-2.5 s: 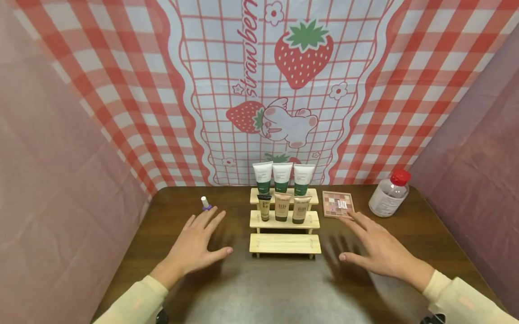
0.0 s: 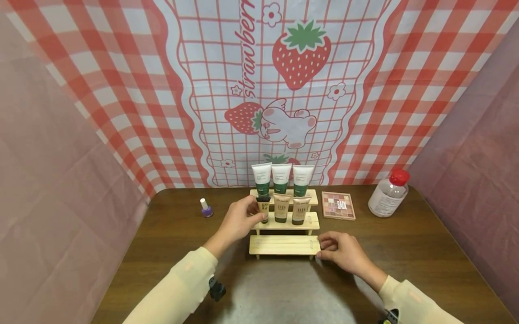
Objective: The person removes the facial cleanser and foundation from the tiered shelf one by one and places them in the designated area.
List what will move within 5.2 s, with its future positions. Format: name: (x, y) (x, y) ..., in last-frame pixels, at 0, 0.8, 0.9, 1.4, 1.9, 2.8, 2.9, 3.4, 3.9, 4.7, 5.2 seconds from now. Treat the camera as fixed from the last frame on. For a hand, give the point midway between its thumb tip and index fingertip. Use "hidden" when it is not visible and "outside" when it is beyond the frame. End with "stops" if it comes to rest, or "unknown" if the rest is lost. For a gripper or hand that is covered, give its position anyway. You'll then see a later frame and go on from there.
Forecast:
small gold foundation tube: (264, 210) (230, 225) (228, 231) (229, 240) (232, 241) (229, 245) (229, 245) (233, 238) stops
left hand: (263, 212) (227, 224) (226, 229) (228, 237) (229, 239) (228, 241) (227, 241) (245, 217) (273, 208) (279, 207) (279, 208)

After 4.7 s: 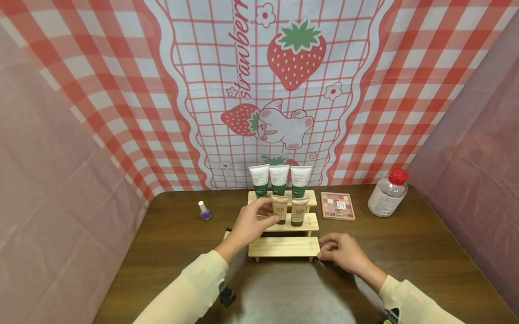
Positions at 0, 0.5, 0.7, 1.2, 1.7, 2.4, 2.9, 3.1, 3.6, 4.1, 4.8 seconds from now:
beige BB cream tube: (280, 210) (279, 210) (280, 211) (265, 212) (220, 224) (206, 242) (206, 245) (208, 245) (210, 245) (207, 246) (206, 246)
left hand: (277, 209) (278, 210) (277, 211) (262, 211) (218, 225) (205, 238) (205, 241) (206, 241) (207, 241) (204, 242) (211, 231)

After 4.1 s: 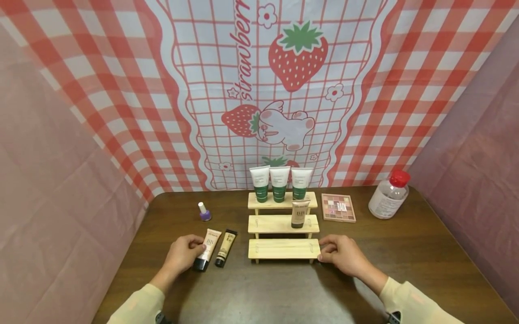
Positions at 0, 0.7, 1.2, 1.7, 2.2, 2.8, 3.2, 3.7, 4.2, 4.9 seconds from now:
beige BB cream tube: (298, 213) (298, 213) (298, 213) (298, 213) (299, 214) (299, 214) (300, 215) (289, 214) (234, 223) (187, 241)
left hand: (204, 244) (211, 233) (261, 218) (289, 215) (296, 214) (298, 215) (298, 217) (287, 214) (234, 223) (186, 238)

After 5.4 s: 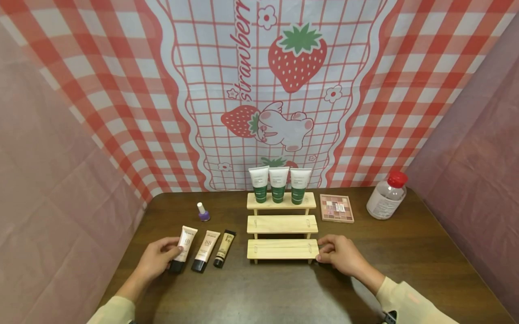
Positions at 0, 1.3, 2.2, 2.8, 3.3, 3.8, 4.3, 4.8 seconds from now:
left hand: (182, 244) (181, 250) (192, 225) (250, 188) (257, 186) (258, 186) (258, 186) (248, 188)

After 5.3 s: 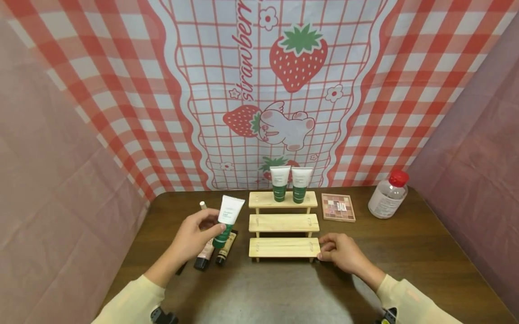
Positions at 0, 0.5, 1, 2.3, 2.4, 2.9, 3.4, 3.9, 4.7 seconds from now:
white and green cleanser tube: (226, 221) (215, 271) (210, 292) (209, 298) stops
left hand: (224, 221) (213, 267) (209, 286) (209, 291) (209, 292) (206, 292) (205, 286) (239, 214) (269, 181)

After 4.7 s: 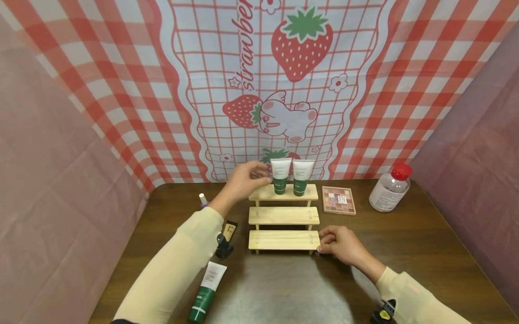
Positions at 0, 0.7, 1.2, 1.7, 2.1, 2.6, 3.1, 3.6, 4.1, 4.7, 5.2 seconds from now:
white and green cleanser tube: (281, 176) (280, 175) (280, 175) (280, 176) (268, 174) (238, 200) (207, 243) (189, 272) (183, 290) (181, 293) (182, 294)
left hand: (270, 174) (276, 174) (278, 174) (279, 175) (268, 173) (239, 197) (207, 237) (189, 262) (182, 278) (180, 283) (181, 285)

